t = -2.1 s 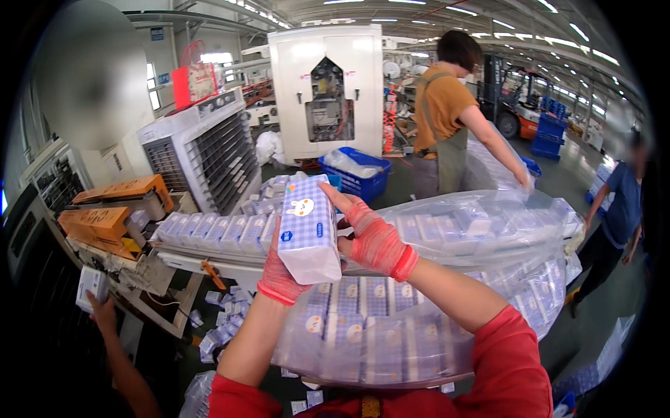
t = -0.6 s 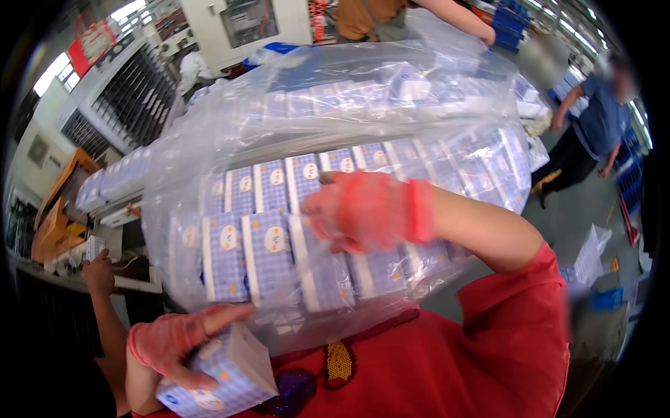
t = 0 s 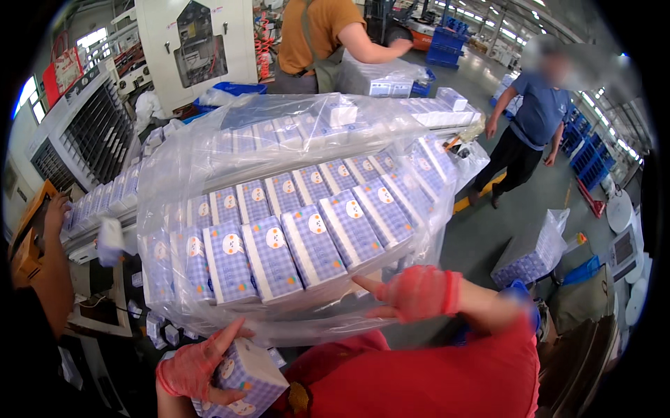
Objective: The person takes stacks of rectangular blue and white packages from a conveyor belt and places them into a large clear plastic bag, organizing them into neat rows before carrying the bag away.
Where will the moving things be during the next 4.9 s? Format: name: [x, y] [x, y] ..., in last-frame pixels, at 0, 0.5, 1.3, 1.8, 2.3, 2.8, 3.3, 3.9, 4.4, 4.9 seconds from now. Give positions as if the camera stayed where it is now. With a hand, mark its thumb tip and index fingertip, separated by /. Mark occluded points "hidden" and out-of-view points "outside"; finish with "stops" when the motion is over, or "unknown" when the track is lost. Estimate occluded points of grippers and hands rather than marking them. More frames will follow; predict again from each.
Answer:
blue and white checked tissue pack: [243, 378] [260, 368] [238, 331] [235, 164] [237, 109] [471, 60] [532, 141] [385, 154] [384, 163] [398, 149]
left hand: [244, 398]/[240, 323] [259, 370]/[255, 297] [203, 333]/[173, 257] [202, 198]/[181, 151] [209, 118]/[222, 109] [200, 212]/[219, 172] [318, 240]/[320, 218] [349, 157]/[337, 133] [393, 141]/[373, 141] [400, 156]/[389, 153]
right hand: [374, 321]/[363, 283] [408, 263]/[391, 240] [385, 208]/[366, 184] [242, 163]/[236, 118] [253, 108]/[251, 95] [494, 88]/[451, 48] [553, 148]/[539, 123] [386, 149]/[390, 139] [412, 183]/[405, 182] [399, 145]/[406, 133]

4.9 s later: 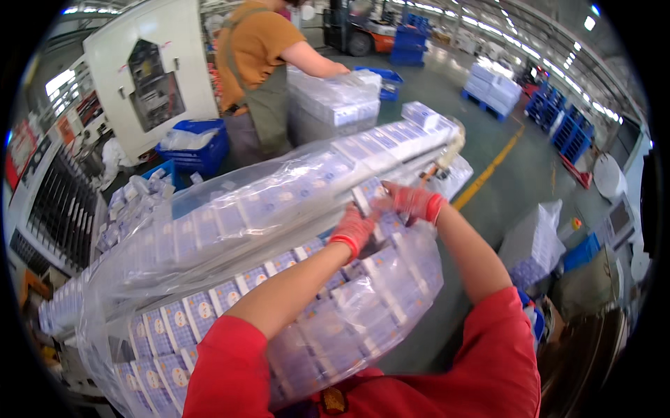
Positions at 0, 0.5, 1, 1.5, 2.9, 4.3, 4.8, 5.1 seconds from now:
blue and white checked tissue pack: [377, 207] [384, 211] [396, 215] [396, 215] [396, 215] [396, 285] [403, 283] [403, 283]
large clear plastic bag: [267, 293] [267, 293] [267, 293] [267, 293] [267, 293] [267, 293] [267, 293] [308, 279]
row of blue and white tissue packs: hidden hidden [201, 225] [215, 231] [288, 262] [339, 242] [360, 246] [372, 239]
left hand: [378, 222]/[366, 215] [212, 302]/[215, 274] [146, 236]/[151, 213] [177, 243]/[164, 239] [265, 245]/[253, 215] [350, 226]/[366, 200] [358, 214]/[362, 194] [366, 212]/[364, 203]
right hand: [376, 211]/[385, 185] [381, 223]/[391, 213] [335, 168]/[350, 156] [251, 210]/[275, 200] [379, 211]/[384, 208] [386, 249]/[384, 240] [416, 217]/[419, 210] [416, 219]/[417, 218]

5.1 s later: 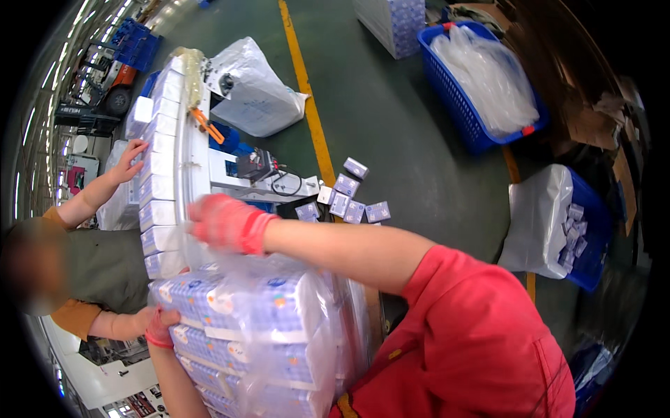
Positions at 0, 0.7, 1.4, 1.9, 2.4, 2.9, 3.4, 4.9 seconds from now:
large clear plastic bag: [267, 334] [277, 342] hidden hidden hidden hidden [270, 411] [270, 411]
row of blue and white tissue packs: [197, 340] hidden hidden hidden hidden hidden [216, 362] [216, 362]
right hand: [197, 243]/[201, 231] [142, 414]/[133, 400] [323, 322]/[269, 299] [304, 295]/[250, 290] [320, 318]/[257, 302] [299, 269]/[293, 262] unknown

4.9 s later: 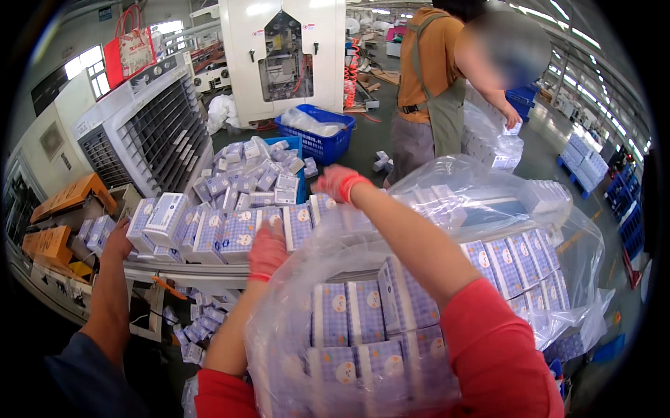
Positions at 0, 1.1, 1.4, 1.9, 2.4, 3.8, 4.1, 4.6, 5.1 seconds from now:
large clear plastic bag: [419, 298] [419, 298] [419, 298] [419, 298] [419, 298] [427, 290] [432, 277] [452, 277] [492, 305]
short stack of blue and white tissue packs: [309, 222] [368, 269] [411, 281] [369, 275] [341, 288] [420, 301] stops
left hand: [291, 243]/[274, 219] [414, 389]/outside [400, 355]/[406, 324] [372, 327]/[310, 252] [297, 313]/[294, 286] [230, 341]/[195, 286] [202, 285]/[198, 264] [131, 265]/[135, 252] [441, 325]/[437, 302]
right hand: [306, 189]/[318, 185] [447, 284]/[499, 151] [442, 300]/[460, 222] [388, 308]/[382, 272] [284, 290]/[286, 254] [567, 266]/[584, 233] [566, 248]/[568, 234] [569, 236]/[567, 231] [555, 282]/[546, 273]

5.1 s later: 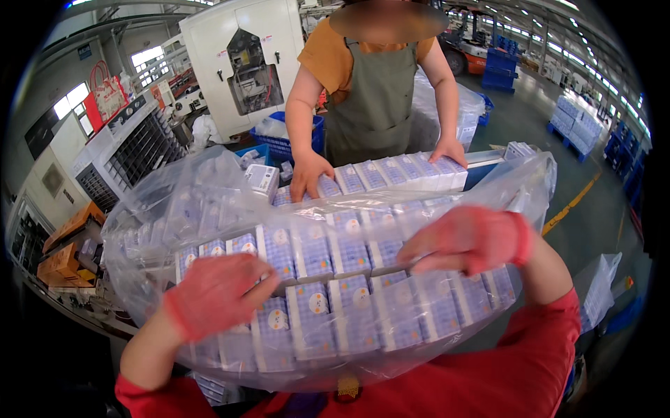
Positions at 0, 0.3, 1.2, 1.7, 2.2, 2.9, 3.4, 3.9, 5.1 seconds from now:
large clear plastic bag: [330, 277] [330, 277] [330, 277] [330, 277] [358, 280] [353, 282] [392, 256] [312, 288] [302, 292]
row of blue and white tissue packs: [387, 238] [387, 238] [362, 252] [360, 252] [395, 243] stops
short stack of blue and white tissue packs: [236, 256] [236, 256] [231, 269] [231, 268] [243, 265] [243, 265] [243, 265] [243, 265] hidden
left hand: [258, 286]/[257, 265] [322, 238]/[313, 215] [206, 311]/[182, 282] [189, 303]/[174, 282] [323, 286]/[327, 277] [146, 242]/[130, 213] [155, 250]/[157, 236] [82, 254]/[77, 239] [191, 264]/[178, 249]
right hand: [438, 258]/[425, 245] [343, 227]/[343, 211] [420, 246]/[422, 213] [429, 239]/[435, 216] [517, 272]/[524, 237] [553, 186]/[543, 171] [547, 172]/[535, 167] [579, 202]/[562, 191] [542, 232]/[538, 165]

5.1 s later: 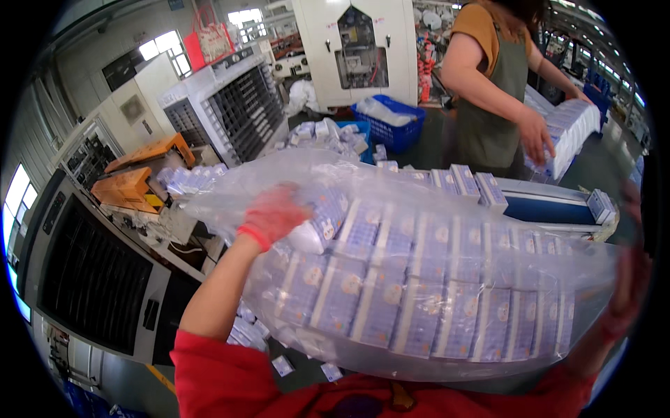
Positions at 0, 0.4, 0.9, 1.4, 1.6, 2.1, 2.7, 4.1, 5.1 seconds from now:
large clear plastic bag: [414, 272] [414, 272] [414, 272] [414, 272] [414, 272] [433, 273] [426, 263] [428, 243] [527, 309]
blue and white checked tissue pack: [317, 222] [186, 334] [297, 386] outside hidden hidden hidden hidden hidden
blue and white checked tissue pack: hidden hidden hidden hidden [409, 72] [387, 217] [359, 206] hidden hidden
left hand: [310, 211]/[296, 193] [183, 364]/[182, 342] [305, 403]/[308, 394] outside outside [315, 235]/[312, 216] [325, 206]/[319, 189] [300, 244]/[306, 216] [491, 183]/[487, 174]
right hand: [625, 249]/[631, 201] [370, 266]/[357, 242] [398, 183]/[395, 176] [435, 115]/[431, 104] [418, 62]/[418, 37] [392, 198]/[358, 158] [359, 180]/[338, 182] [595, 238]/[612, 174] unknown

